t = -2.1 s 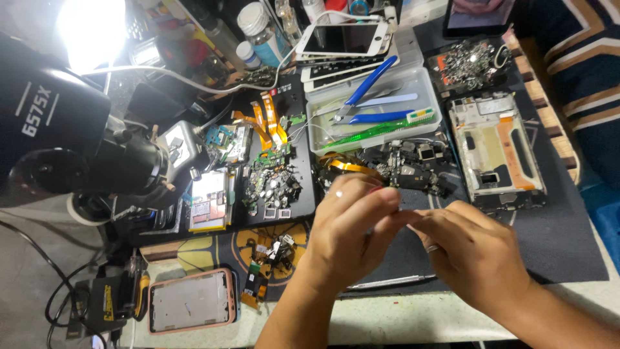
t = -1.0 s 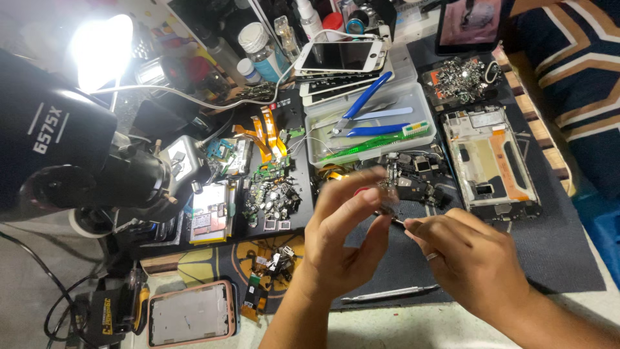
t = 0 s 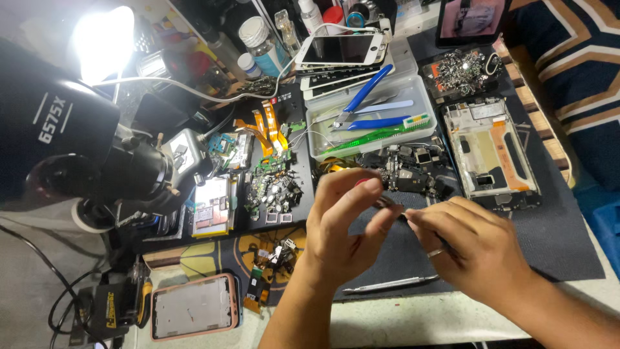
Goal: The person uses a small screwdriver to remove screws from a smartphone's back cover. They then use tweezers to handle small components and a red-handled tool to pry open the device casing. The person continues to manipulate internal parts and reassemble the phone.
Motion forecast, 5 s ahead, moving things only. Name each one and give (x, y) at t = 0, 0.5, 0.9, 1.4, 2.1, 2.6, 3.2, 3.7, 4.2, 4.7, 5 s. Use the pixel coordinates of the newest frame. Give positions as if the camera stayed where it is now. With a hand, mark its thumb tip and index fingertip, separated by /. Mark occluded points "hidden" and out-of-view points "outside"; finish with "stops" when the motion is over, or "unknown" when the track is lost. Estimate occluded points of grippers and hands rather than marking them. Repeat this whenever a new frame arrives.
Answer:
small screwdriver with red cap: (382, 199) (353, 185) (356, 188) (376, 187) (386, 207) (391, 206) (392, 207) (393, 207) (401, 210) (409, 198) (413, 196)
white-framed phone screen assembly with dark backing: (407, 217) (418, 224) (410, 217) (424, 221) (430, 223) stops
left hand: (396, 201)/(374, 175) (374, 200)/(326, 165) (376, 201)/(329, 168) (389, 204)/(357, 160) (395, 216)/(370, 193) (398, 212)/(376, 192) (399, 212)/(378, 191) (399, 213)/(377, 194) (406, 217)/(395, 201) (409, 209)/(413, 188) (407, 209)/(419, 187)
right hand: (417, 225)/(414, 214) (408, 231)/(414, 214) (412, 224)/(415, 213) (413, 229)/(414, 209) (419, 228)/(418, 205) (418, 226)/(420, 206) (418, 226)/(419, 207) (418, 227)/(419, 207) (418, 227)/(419, 206) (419, 226)/(424, 209) (420, 226)/(425, 207)

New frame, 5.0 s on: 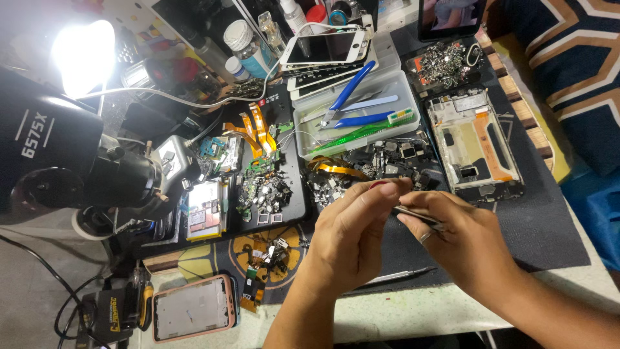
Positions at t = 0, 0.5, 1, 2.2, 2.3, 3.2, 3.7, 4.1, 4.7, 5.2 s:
small screwdriver with red cap: (387, 192) (389, 196) (379, 198) (374, 199) (377, 198) (340, 184) (358, 186) (350, 180) (345, 187) (325, 179)
white-framed phone screen assembly with dark backing: (418, 216) (417, 218) (415, 217) (416, 217) (417, 217) (404, 209) (402, 208) (405, 208) (418, 192) (413, 203)
left hand: (385, 205)/(389, 183) (394, 200)/(386, 176) (387, 201)/(374, 176) (392, 201)/(366, 176) (385, 207)/(364, 183) (365, 194)/(317, 163) (383, 195)/(347, 162) (375, 187)/(332, 156) (347, 175)/(362, 178) (348, 186)/(352, 177)
right hand: (406, 221)/(409, 201) (404, 223)/(404, 201) (402, 222)/(404, 200) (402, 222)/(403, 198) (403, 222)/(404, 198) (399, 234)/(398, 210) (401, 227)/(398, 210) (407, 228)/(401, 208) (438, 231)/(431, 223) (428, 227)/(444, 172)

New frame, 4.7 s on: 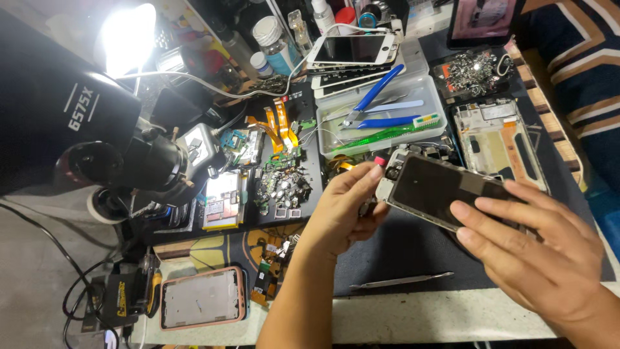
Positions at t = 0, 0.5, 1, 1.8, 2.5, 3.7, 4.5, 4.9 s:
small screwdriver with red cap: (373, 184) (353, 174) (330, 170) (353, 185) (358, 186) (359, 183) (366, 185) (368, 187)
white-framed phone screen assembly with dark backing: (450, 194) (443, 204) (431, 206) (426, 212) stops
left hand: (377, 172)/(390, 176) (376, 183)/(379, 175) (340, 178)/(340, 166) (365, 195)/(337, 174) (368, 194)/(344, 171) (366, 192)/(342, 170) (373, 191)/(358, 169) (365, 191)/(351, 169)
right hand: (470, 233)/(465, 225) (459, 229)/(480, 175) (444, 226)/(440, 199) (436, 232)/(426, 203) stops

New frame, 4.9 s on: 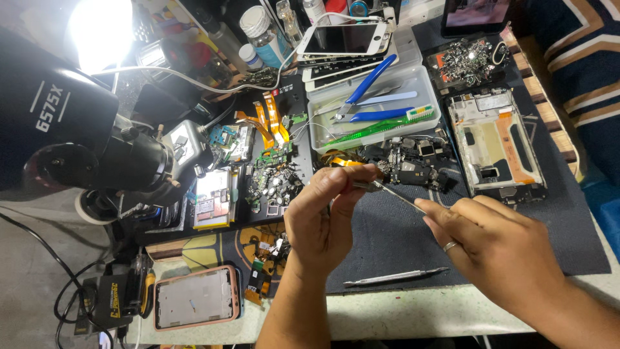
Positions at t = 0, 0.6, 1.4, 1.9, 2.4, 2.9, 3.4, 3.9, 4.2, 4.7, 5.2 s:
small screwdriver with red cap: (357, 183) (357, 177) (359, 177) (360, 177) (421, 175) (427, 168) (384, 153) (397, 170) (406, 175) (354, 155) (310, 160)
white-framed phone screen assembly with dark backing: (418, 207) (417, 206) (417, 207) (420, 209) (413, 210) (409, 206) (406, 203) (403, 215) stops
left hand: (355, 187)/(338, 166) (377, 187)/(342, 163) (370, 193)/(335, 167) (369, 189)/(335, 166) (389, 188)/(399, 178) (438, 205)/(434, 187) (377, 167)/(372, 154) (385, 174)/(383, 165) (392, 184)/(391, 180) (326, 170)/(327, 159) (276, 177)/(286, 160)
right hand: (430, 229)/(419, 199) (431, 228)/(417, 199) (428, 230)/(417, 195) (428, 229)/(425, 200) (432, 223)/(414, 201) (429, 223)/(425, 205) (424, 206)/(422, 187) (432, 171)/(447, 132) (442, 164)/(453, 139) (449, 158)/(454, 146) (404, 235)/(407, 186)

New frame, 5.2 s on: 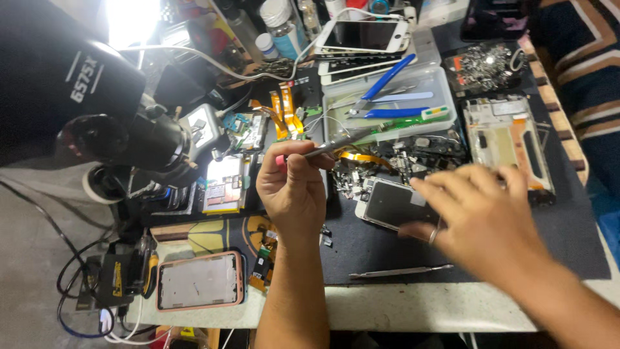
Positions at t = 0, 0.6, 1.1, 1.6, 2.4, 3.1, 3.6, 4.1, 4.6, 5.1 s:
small screwdriver with red cap: (329, 146) (312, 147) (311, 157) (317, 158) (388, 196) (401, 197) (401, 199) (416, 194) stops
white-framed phone screen assembly with dark backing: (403, 209) (420, 191) (436, 205) (425, 193) (430, 207) (430, 208) (429, 208) (430, 207) (426, 203) hidden
left hand: (295, 161)/(305, 145) (288, 162)/(292, 148) (284, 159)/(260, 128) (299, 159)/(267, 137) (391, 201)/(372, 182) (407, 201)/(387, 185) (408, 201)/(389, 187) (412, 199)/(408, 179) (418, 194)/(429, 176) (442, 197)/(429, 177)
right hand: (413, 228)/(419, 180) (420, 207)/(434, 174) (447, 214)/(454, 197) (436, 205)/(441, 188) (424, 212)/(426, 196) (423, 213)/(424, 195) (424, 213)/(426, 196) (423, 211)/(427, 197) (423, 207)/(428, 199) (424, 207)/(426, 193)

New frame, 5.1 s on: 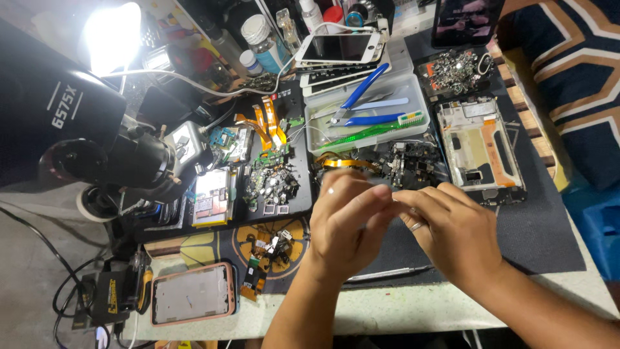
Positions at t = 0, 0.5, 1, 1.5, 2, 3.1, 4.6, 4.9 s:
small screwdriver with red cap: (379, 195) (379, 194) (377, 195) (382, 191) (342, 173) (369, 178) (400, 216) (419, 223)
left hand: (406, 200)/(385, 182) (391, 194)/(371, 172) (396, 194)/(371, 170) (387, 196)/(366, 175) (364, 183)/(314, 155) (388, 187)/(344, 161) (409, 221)/(380, 203) (427, 230)/(404, 211)
right hand: (400, 210)/(401, 197) (398, 207)/(404, 193) (398, 207)/(402, 194) (399, 206)/(403, 193) (398, 206)/(403, 183) (402, 200)/(407, 189) (417, 225)/(407, 197) (435, 231)/(406, 197)

